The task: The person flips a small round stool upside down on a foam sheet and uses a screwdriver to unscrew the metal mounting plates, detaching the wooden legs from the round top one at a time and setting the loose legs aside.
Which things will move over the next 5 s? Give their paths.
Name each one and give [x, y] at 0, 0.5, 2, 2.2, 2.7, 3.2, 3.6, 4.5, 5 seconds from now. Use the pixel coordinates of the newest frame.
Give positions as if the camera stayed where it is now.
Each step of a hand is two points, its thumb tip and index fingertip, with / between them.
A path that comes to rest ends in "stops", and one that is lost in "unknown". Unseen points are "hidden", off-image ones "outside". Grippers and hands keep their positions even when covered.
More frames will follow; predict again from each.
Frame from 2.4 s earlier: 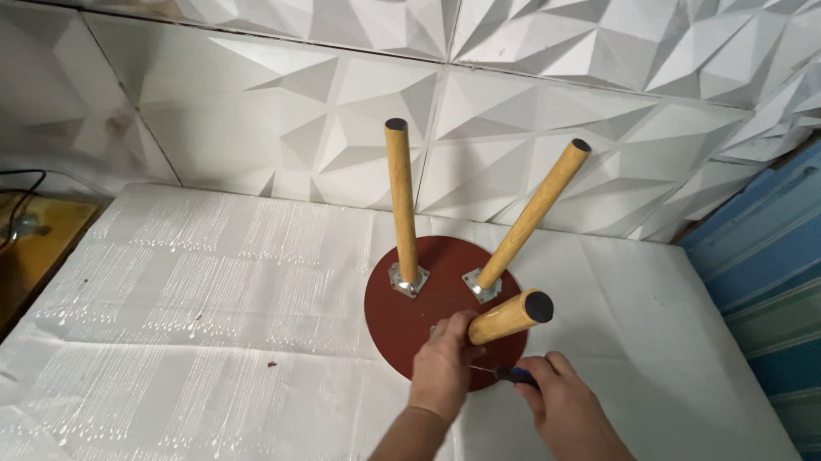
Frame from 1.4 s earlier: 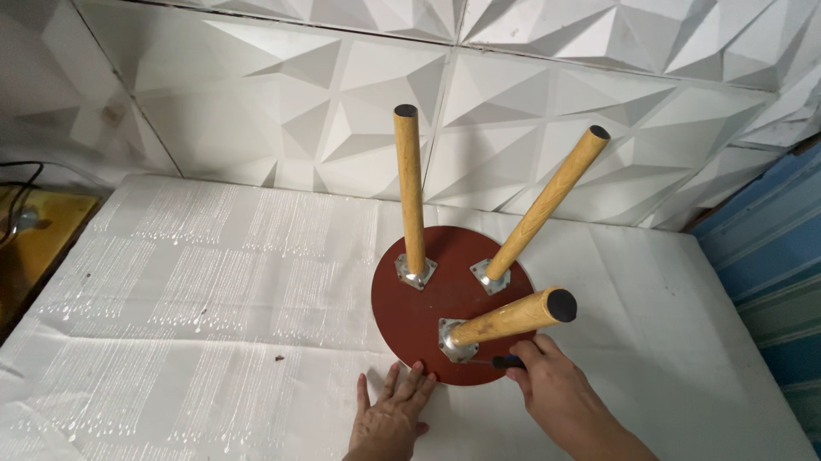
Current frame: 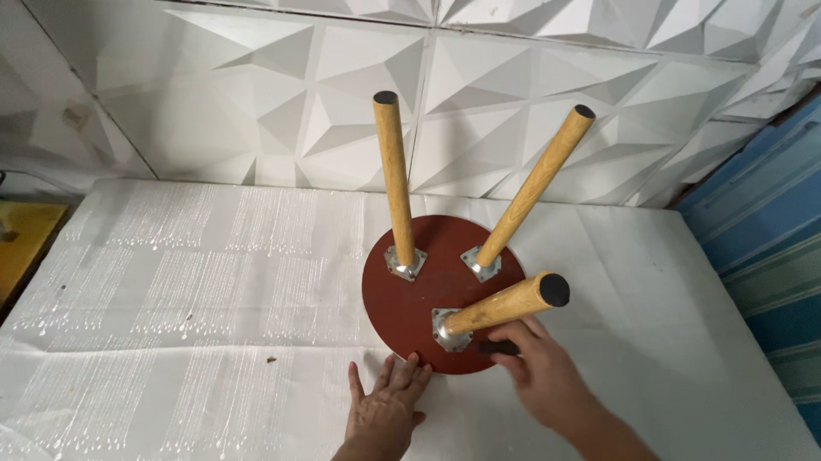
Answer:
black and blue screwdriver: [494, 347] [495, 344] [501, 351] [492, 348] [494, 349] [495, 351] [493, 353] [537, 372] [530, 374]
left hand: [418, 418]/[426, 367] [419, 416]/[427, 367] [420, 412]/[428, 365] [421, 412]/[428, 365] [422, 406]/[427, 364] [430, 387]/[429, 359] [433, 385]/[434, 356] [444, 352]/[437, 345] [438, 349]/[428, 345]
right hand: [498, 354]/[501, 336] [509, 342]/[516, 322] [500, 351]/[513, 341] [503, 355]/[498, 335] [504, 356]/[503, 345] [515, 362]/[506, 344] [515, 366]/[504, 354] [553, 388]/[549, 363] [545, 388]/[542, 366]

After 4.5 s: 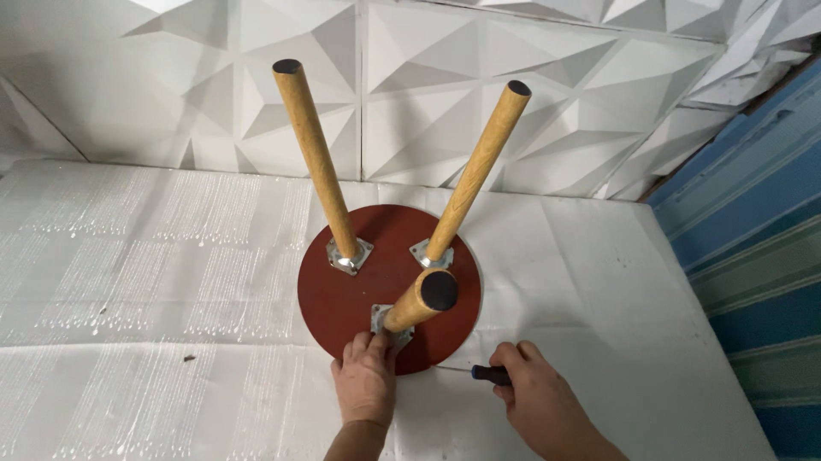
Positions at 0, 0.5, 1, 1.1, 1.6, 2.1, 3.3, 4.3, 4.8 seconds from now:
wooden leg with metal plate: [413, 307] [413, 307] [413, 307] [413, 307] [413, 307] [413, 307] [426, 309] [472, 247] [486, 255]
black and blue screwdriver: [485, 373] [478, 375] [483, 375] [483, 375] [479, 375] [467, 380] [469, 374] [501, 317] [476, 333]
left hand: [394, 349]/[387, 342] [389, 347]/[378, 342] [389, 354]/[379, 348] [389, 352]/[380, 347] [388, 337]/[374, 343] [242, 362]/[234, 353] [361, 251]/[333, 211] [339, 310]/[309, 287] [426, 385]/[423, 330]
right hand: [501, 391]/[497, 363] [493, 390]/[491, 366] [495, 392]/[497, 368] [496, 392]/[498, 369] [491, 393]/[493, 368] [473, 399]/[481, 378] [452, 356]/[464, 356] [491, 315]/[502, 315] [483, 344]/[492, 336]

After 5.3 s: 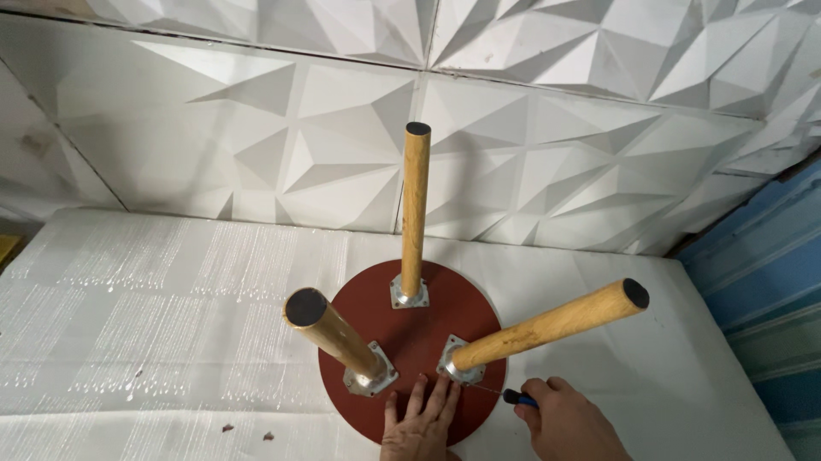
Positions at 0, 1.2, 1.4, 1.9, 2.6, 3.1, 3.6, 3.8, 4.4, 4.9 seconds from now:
black and blue screwdriver: [516, 398] [506, 390] [507, 389] [506, 388] [495, 377] [504, 377] [511, 386] [513, 372] [512, 376] [500, 377]
left hand: [458, 450]/[453, 381] outside/[456, 381] outside/[456, 381] outside/[455, 380] outside/[456, 380] outside/[457, 379] outside/[454, 379] outside/[454, 378] outside/[450, 376] outside/[449, 373]
right hand: [522, 409]/[532, 404] [509, 398]/[523, 399] [511, 393]/[524, 378] [523, 407]/[525, 389] [511, 402]/[489, 375] [515, 401]/[504, 377] [519, 401]/[522, 386] [533, 406]/[513, 386] [493, 382]/[505, 360] [499, 390]/[501, 344]

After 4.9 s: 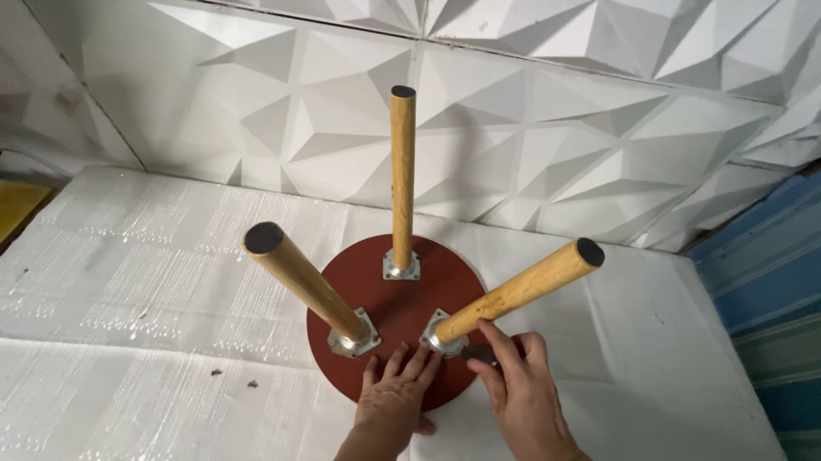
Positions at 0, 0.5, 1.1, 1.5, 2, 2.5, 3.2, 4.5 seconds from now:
black and blue screwdriver: [480, 353] [488, 358] [487, 363] [466, 392] [460, 422] [547, 412] [528, 399] [444, 326]
left hand: [428, 435]/[437, 351] [434, 443]/[442, 355] [432, 386]/[435, 350] [439, 373]/[439, 357] [436, 370]/[435, 359] [430, 368]/[426, 355] [425, 345]/[419, 362] [444, 427]/[435, 367]
right hand: [478, 366]/[484, 322] [486, 368]/[489, 339] [471, 362]/[484, 343] [491, 384]/[485, 370] [448, 426]/[450, 396] [539, 407]/[546, 405] [522, 398]/[528, 392] [450, 332]/[450, 315]

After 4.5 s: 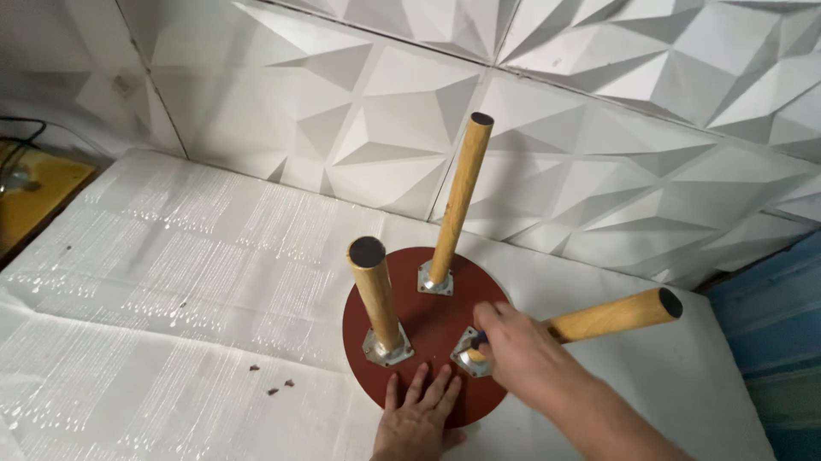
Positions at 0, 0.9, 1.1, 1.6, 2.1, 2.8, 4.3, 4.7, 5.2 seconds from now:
right hand: [485, 347]/[486, 331] [494, 348]/[488, 330] [493, 350]/[489, 340] [498, 344]/[489, 332] [483, 350]/[488, 347] [481, 344]/[473, 330] [475, 355]/[472, 340] [476, 348]/[468, 338] [475, 348]/[467, 335]

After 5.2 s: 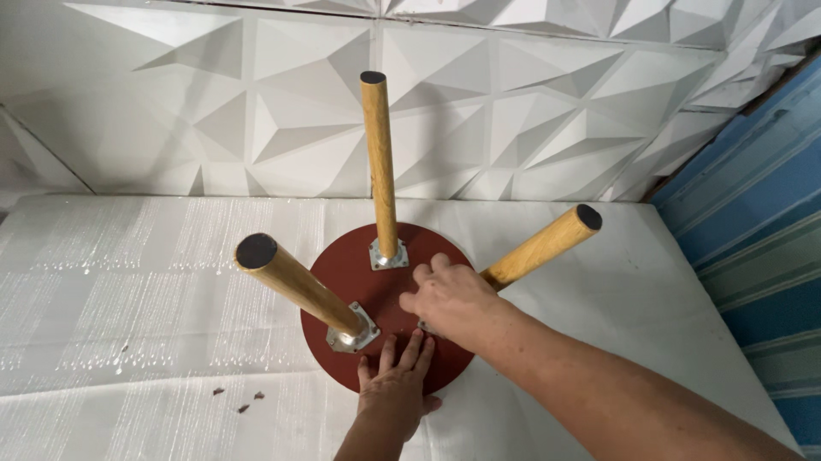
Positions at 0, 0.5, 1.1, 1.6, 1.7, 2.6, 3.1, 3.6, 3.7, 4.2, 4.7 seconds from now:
wooden leg with metal plate: [512, 266] [512, 266] [512, 266] [512, 266] [512, 266] [512, 266] [512, 266] [513, 250] [536, 237] [624, 247] [629, 258]
black and blue screwdriver: hidden hidden hidden hidden [500, 348] [522, 397] [544, 341] [526, 275] [546, 266] [640, 271] [645, 280]
left hand: [439, 408]/[430, 337] [437, 407]/[428, 339] [437, 407]/[428, 338] [411, 341]/[407, 323] [406, 334]/[409, 321] [407, 324]/[396, 327] [264, 400]/[245, 391] [380, 407]/[381, 388] [404, 403]/[403, 381] [420, 378]/[418, 360] [435, 366]/[431, 351]
right hand: [436, 307]/[427, 297] [437, 309]/[429, 297] [436, 307]/[429, 295] [496, 321]/[473, 289] [533, 357]/[511, 329] [540, 417]/[539, 391] [507, 344]/[514, 335] [485, 279]/[489, 255] [505, 271]/[510, 247] [601, 272]/[603, 249] [609, 276]/[607, 258]

